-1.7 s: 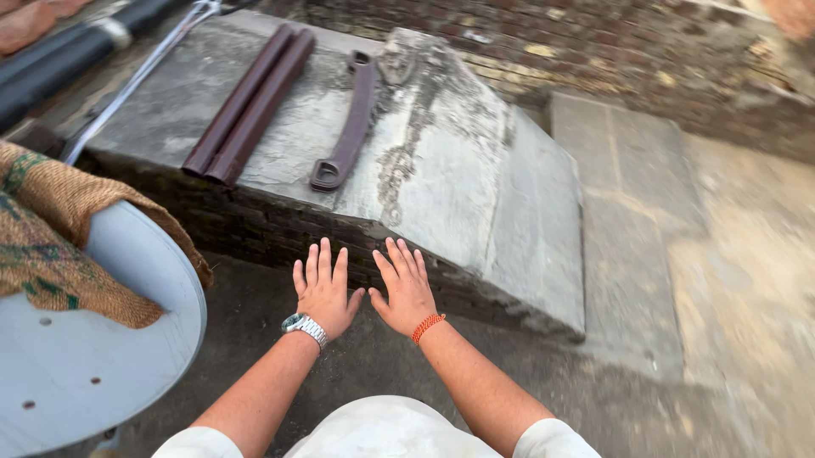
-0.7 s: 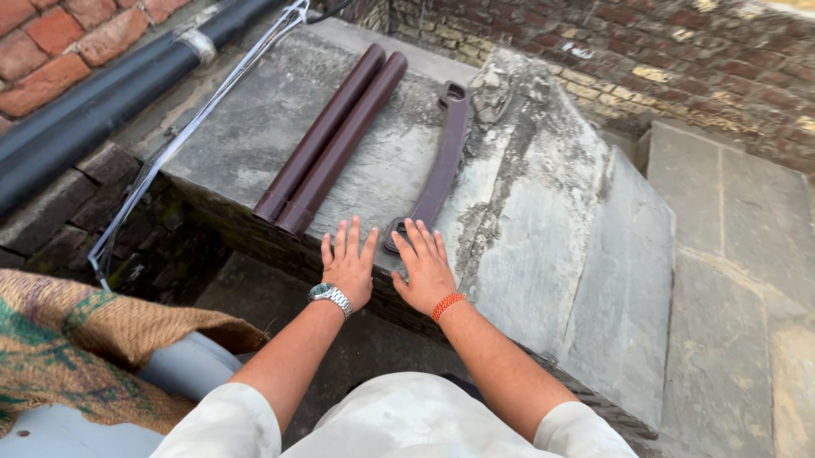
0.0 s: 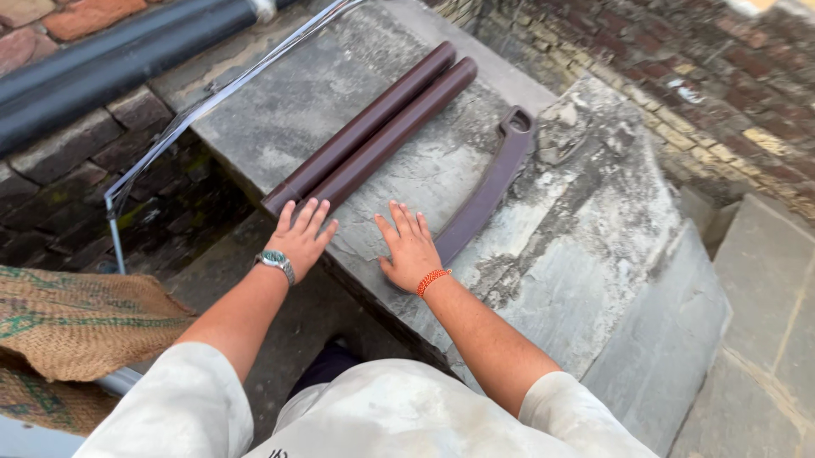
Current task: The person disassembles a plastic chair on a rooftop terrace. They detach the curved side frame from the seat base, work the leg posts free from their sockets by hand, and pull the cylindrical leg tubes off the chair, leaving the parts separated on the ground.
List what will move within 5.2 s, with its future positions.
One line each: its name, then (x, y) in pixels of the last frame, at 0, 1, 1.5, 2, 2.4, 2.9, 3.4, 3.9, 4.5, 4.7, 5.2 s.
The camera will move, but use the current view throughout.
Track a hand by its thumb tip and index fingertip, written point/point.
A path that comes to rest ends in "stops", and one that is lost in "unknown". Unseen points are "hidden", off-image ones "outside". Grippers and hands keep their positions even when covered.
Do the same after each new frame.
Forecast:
brown plastic leg tube: (392, 137) (392, 137) (408, 140) (432, 140) (438, 150) (440, 152) (442, 136) (417, 152) (372, 215) (345, 244) (273, 374)
left hand: (310, 245)/(334, 220) (305, 231)/(335, 213) (321, 247)/(354, 214) (378, 268)/(405, 221) (405, 256)/(376, 203) (412, 234)/(390, 221) (393, 239)/(397, 244) (381, 278)/(383, 281) (378, 372)/(374, 361) (355, 411)/(350, 392) outside
right hand: (382, 260)/(378, 215) (356, 243)/(354, 200) (364, 223)/(401, 196) (396, 219)/(382, 226) (411, 213)/(401, 230) (419, 223)/(409, 235) (401, 248)/(401, 248) (391, 279)/(388, 273) (385, 376)/(381, 357) (364, 420)/(357, 390) outside

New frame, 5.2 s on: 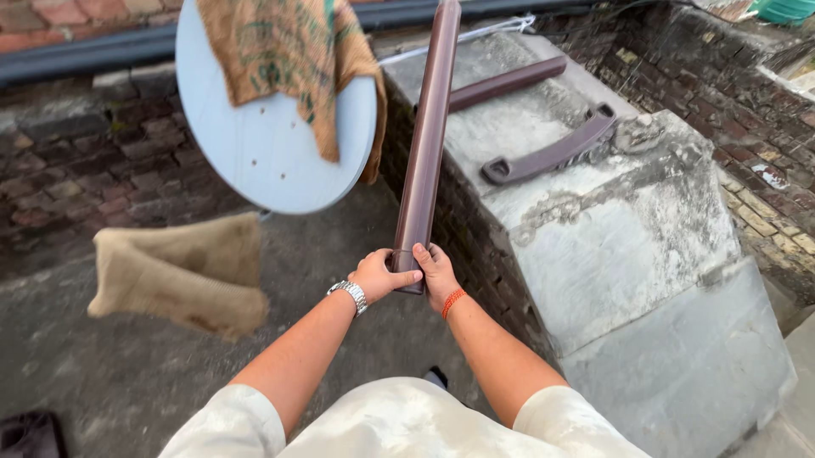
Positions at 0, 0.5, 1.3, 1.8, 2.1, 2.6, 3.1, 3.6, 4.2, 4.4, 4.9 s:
brown plastic leg tube: (428, 137) (401, 199) (351, 299) outside outside outside outside outside outside outside outside
left hand: (420, 280)/(394, 257) (398, 350)/(367, 322) outside outside outside outside outside outside outside outside outside
right hand: (415, 240)/(409, 244) (389, 306)/(378, 307) outside/(364, 438) outside outside outside outside outside outside outside outside

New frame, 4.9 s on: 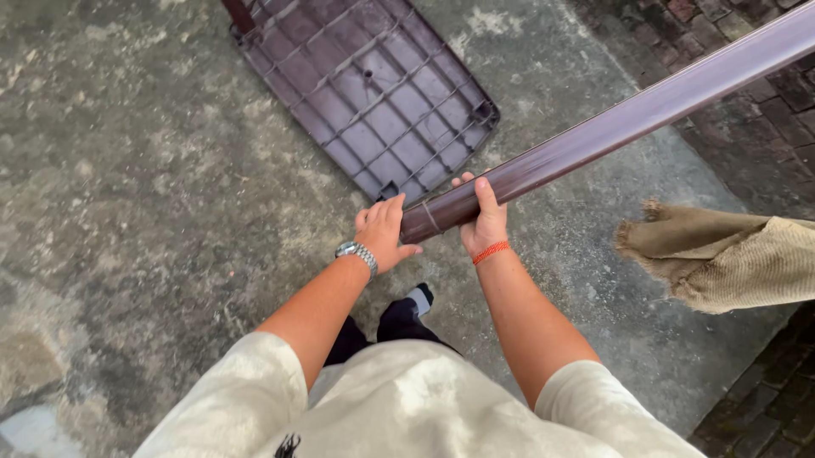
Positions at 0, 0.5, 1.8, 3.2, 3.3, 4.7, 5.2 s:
brown plastic leg tube: (611, 127) (549, 153) (450, 146) (459, 160) stops
left hand: (419, 250)/(399, 191) (397, 250)/(388, 200) (396, 203)/(388, 174) (399, 211)/(389, 185) stops
right hand: (479, 179)/(486, 171) (447, 182)/(465, 177) (405, 167)/(421, 153) (399, 182)/(420, 166) (398, 182)/(419, 166) (391, 187)/(404, 173) (393, 187)/(405, 174)

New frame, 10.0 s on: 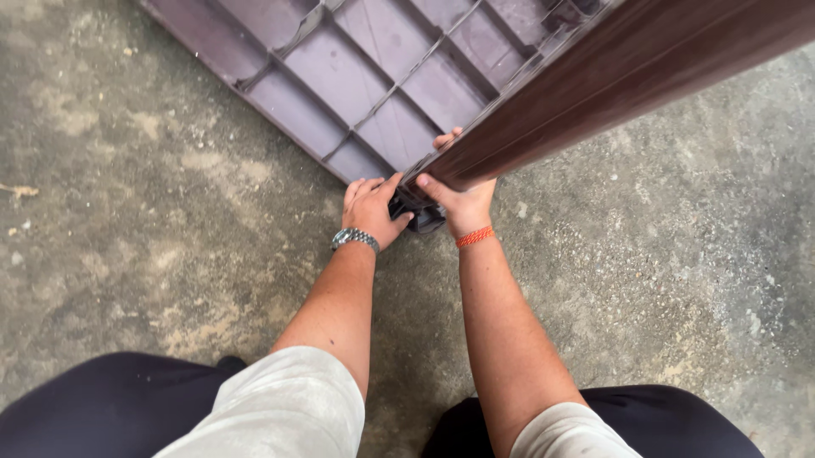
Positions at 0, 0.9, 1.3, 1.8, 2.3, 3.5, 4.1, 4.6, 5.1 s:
brown plastic leg tube: (605, 70) (599, 69) (596, 70) (598, 71) (598, 76) (590, 79) (590, 82) (586, 87) (583, 88)

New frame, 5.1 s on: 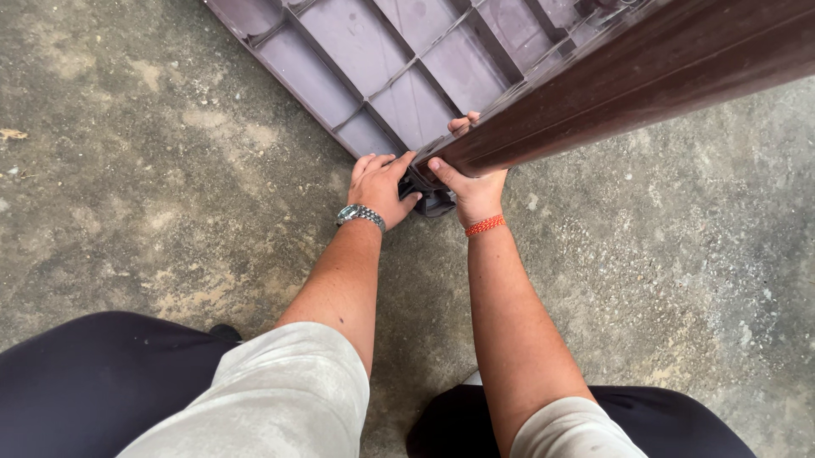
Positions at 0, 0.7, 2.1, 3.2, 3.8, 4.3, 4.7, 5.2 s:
brown plastic leg tube: (618, 76) (621, 82) (607, 86) (606, 86) (615, 67) (615, 63) (605, 67) (600, 74)
left hand: (420, 196)/(415, 145) (421, 195)/(416, 145) (419, 197)/(415, 146) (420, 197)/(415, 146) (425, 206)/(416, 145) (422, 211)/(417, 145) stops

